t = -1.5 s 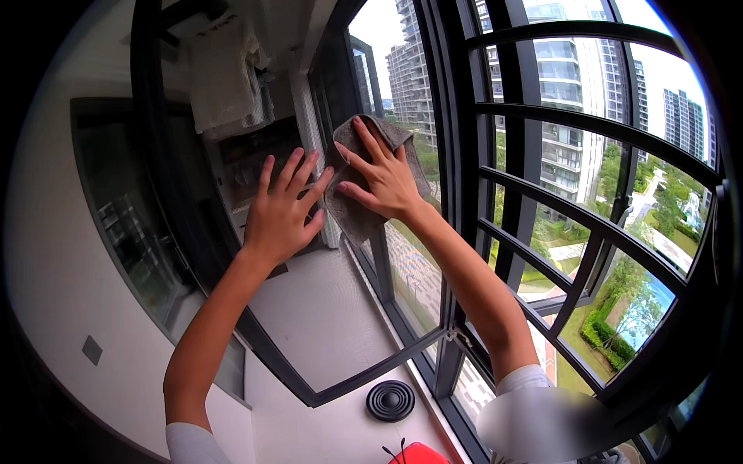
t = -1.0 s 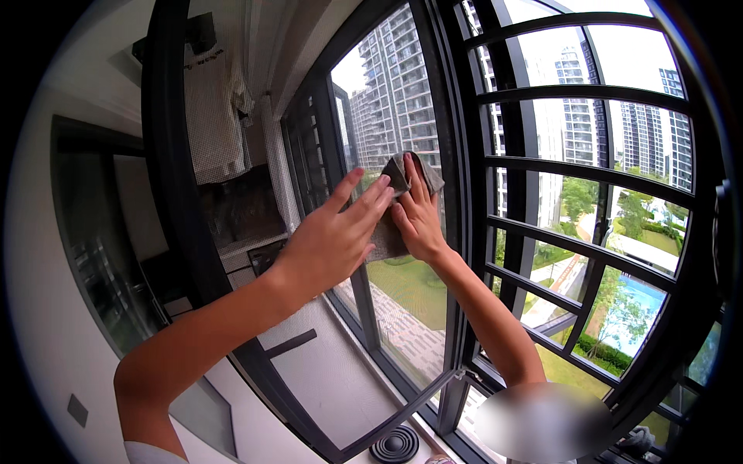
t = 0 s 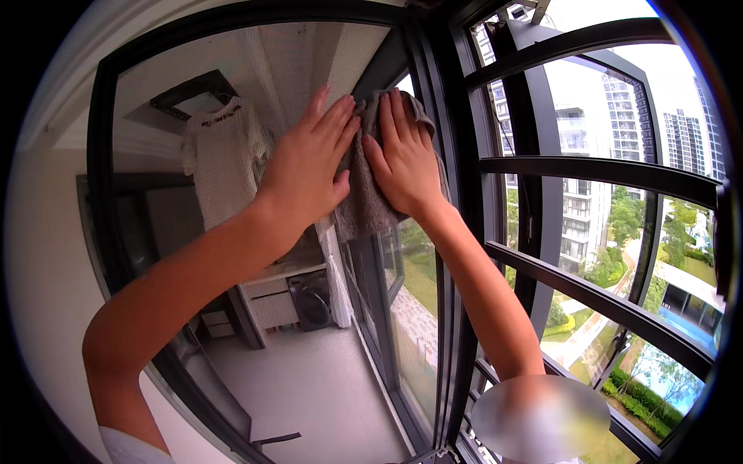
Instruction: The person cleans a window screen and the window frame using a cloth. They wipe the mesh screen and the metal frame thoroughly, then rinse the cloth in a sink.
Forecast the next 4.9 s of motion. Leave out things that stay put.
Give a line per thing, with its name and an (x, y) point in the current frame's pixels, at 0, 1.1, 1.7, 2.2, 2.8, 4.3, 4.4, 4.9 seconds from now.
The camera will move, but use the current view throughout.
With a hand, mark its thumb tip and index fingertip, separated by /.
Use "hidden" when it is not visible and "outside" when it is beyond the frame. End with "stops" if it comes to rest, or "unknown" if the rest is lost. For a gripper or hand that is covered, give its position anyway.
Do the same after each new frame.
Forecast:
gray cleaning cloth: (383, 168) (353, 63) (167, 117) (204, 101) (208, 96) (361, 285) (375, 313) (389, 382)
black-framed mesh window screen: (284, 238) (270, 251) (268, 249) (261, 241) (275, 239) (369, 337) (371, 343) (384, 311)
left hand: (343, 168)/(348, 116) (307, 66)/(308, 27) (133, 126)/(135, 89) (191, 111)/(184, 75) (210, 117)/(194, 75) (349, 274)/(337, 248) (363, 321)/(355, 301) (309, 319)/(308, 311)
right hand: (367, 141)/(390, 99) (351, 59)/(342, 34) (142, 128)/(145, 91) (207, 86)/(218, 43) (204, 82)/(229, 45) (361, 272)/(361, 241) (376, 311)/(375, 288) (393, 385)/(394, 366)

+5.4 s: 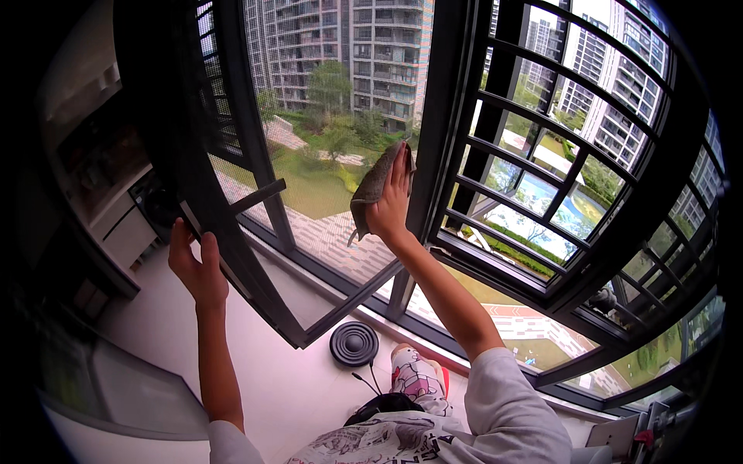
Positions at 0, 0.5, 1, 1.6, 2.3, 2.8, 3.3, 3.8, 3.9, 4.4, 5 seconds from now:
gray cleaning cloth: (377, 191) (537, 287) (591, 401) (586, 389) (575, 408) (582, 369) (600, 330) (630, 190) (621, 164) (584, 98) (581, 23)
black-framed mesh window screen: (313, 104) (562, 119) (568, 153) (518, 143) (516, 95) (538, 112) (530, 106) (567, 28) stops
left hand: (207, 228)/(199, 212) (512, 396)/(549, 370) (620, 292)/(639, 265) (613, 220)/(619, 209) (610, 223)/(607, 202) (605, 271)/(601, 249) (600, 245)/(592, 251) (616, 198)/(613, 170) (605, 182)/(604, 160) (584, 95)/(577, 91) outside
right hand: (372, 183)/(394, 150) (560, 263)/(549, 256) (618, 385)/(618, 386) (609, 377)/(608, 378) (597, 389)/(596, 392) (601, 335)/(599, 343) (620, 298)/(618, 306) (640, 157)/(634, 159) (636, 134)/(627, 135) (591, 123)/(589, 80) (600, 19)/(588, 1)

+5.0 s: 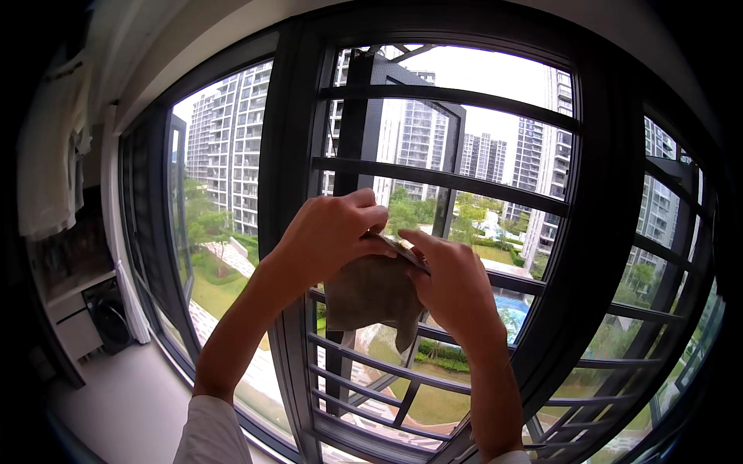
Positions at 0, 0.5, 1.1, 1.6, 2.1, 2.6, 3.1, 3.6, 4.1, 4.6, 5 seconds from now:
gray cleaning cloth: (374, 292) (393, 200) (367, 151) (381, 53) (548, 77) (520, 140) (405, 87) (356, 140) (338, 260) (353, 194) (334, 342)
left hand: (380, 245)/(370, 229) (363, 143)/(369, 136) (379, 167)/(362, 134) (396, 83)/(380, 40) (563, 105)/(561, 60) (535, 178)/(543, 129) (392, 73)/(371, 33) (349, 147)/(343, 111) (343, 283)/(328, 245) (346, 186)/(345, 156) (333, 363)/(324, 336)
right hand: (414, 263)/(403, 236) (430, 158)/(422, 148) (359, 207)/(345, 182) (378, 70)/(374, 41) (559, 97)/(558, 72) (516, 160)/(544, 133) (410, 64)/(414, 45) (355, 131)/(366, 96) (335, 284)/(345, 244) (349, 173)/(365, 131) (332, 357)/(334, 326)

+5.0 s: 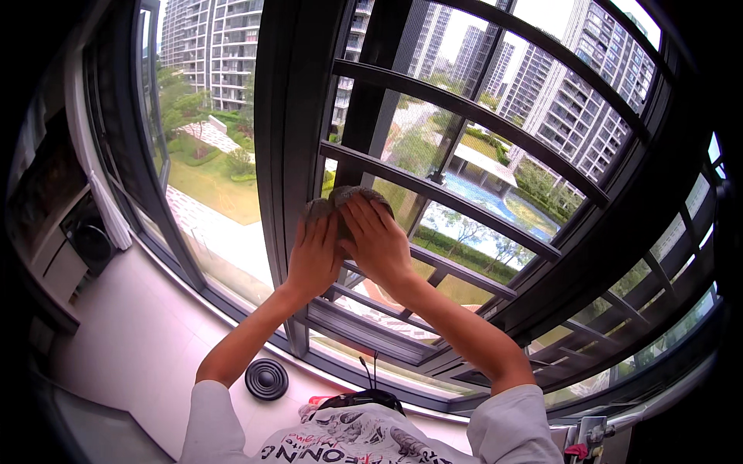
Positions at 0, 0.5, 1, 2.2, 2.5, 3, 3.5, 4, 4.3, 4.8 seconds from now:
gray cleaning cloth: (344, 218) (398, 97) (409, 76) (336, 251) (381, 89) (464, 117) (490, 155) (560, 185) (473, 291) (435, 235)
left hand: (341, 245)/(331, 209) (400, 27)/outside (385, 12)/outside (339, 255)/(325, 223) (384, 100)/(377, 57) (454, 124)/(467, 78) (480, 166)/(498, 124) (575, 148)/(598, 113) (454, 299)/(482, 277) unknown
right hand: (340, 237)/(346, 197) (426, 25)/outside (420, 4)/outside (341, 255)/(335, 223) (391, 96)/(398, 56) (458, 121)/(493, 87) (468, 165)/(506, 136) (571, 146)/(610, 125) (455, 296)/(497, 282) unknown

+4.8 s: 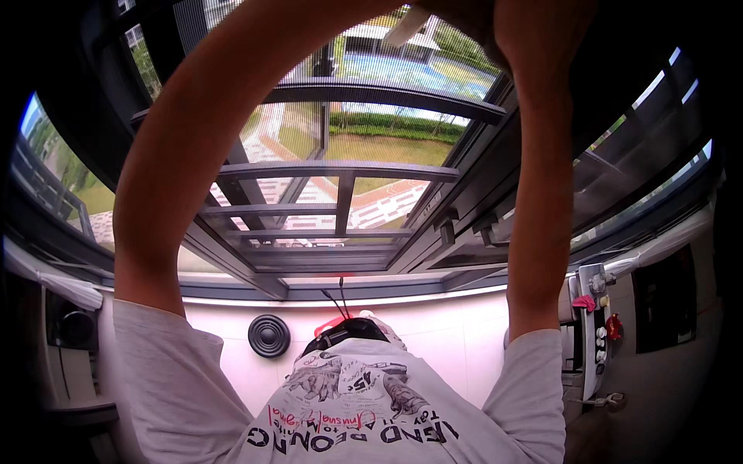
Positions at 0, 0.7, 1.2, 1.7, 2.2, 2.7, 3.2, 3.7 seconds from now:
gray cleaning cloth: (335, 139) (154, 71) (481, 107) (349, 95) (323, 126) (367, 226) (348, 260) (284, 267)

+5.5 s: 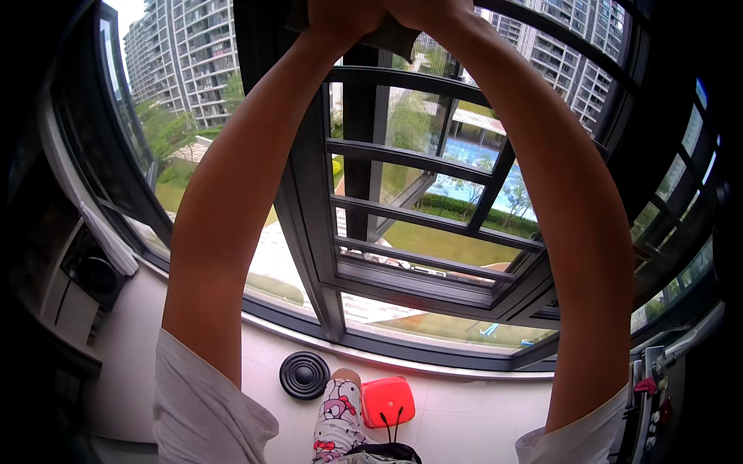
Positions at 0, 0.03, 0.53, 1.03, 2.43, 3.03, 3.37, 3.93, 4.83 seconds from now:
gray cleaning cloth: (377, 29) (379, 33) (379, 213) (416, 10) (512, 85) (443, 219) (437, 233) (558, 123) (583, 172)
left hand: outside outside (386, 227)/(384, 195) outside (510, 82)/(525, 42) (439, 231)/(447, 202) (424, 248)/(438, 226) (554, 126)/(574, 94) (561, 171)/(588, 148)
right hand: outside outside (372, 230)/(389, 197) outside (467, 108)/(507, 73) (419, 243)/(448, 213) (418, 251)/(445, 221) (559, 118)/(590, 99) (557, 177)/(588, 162)

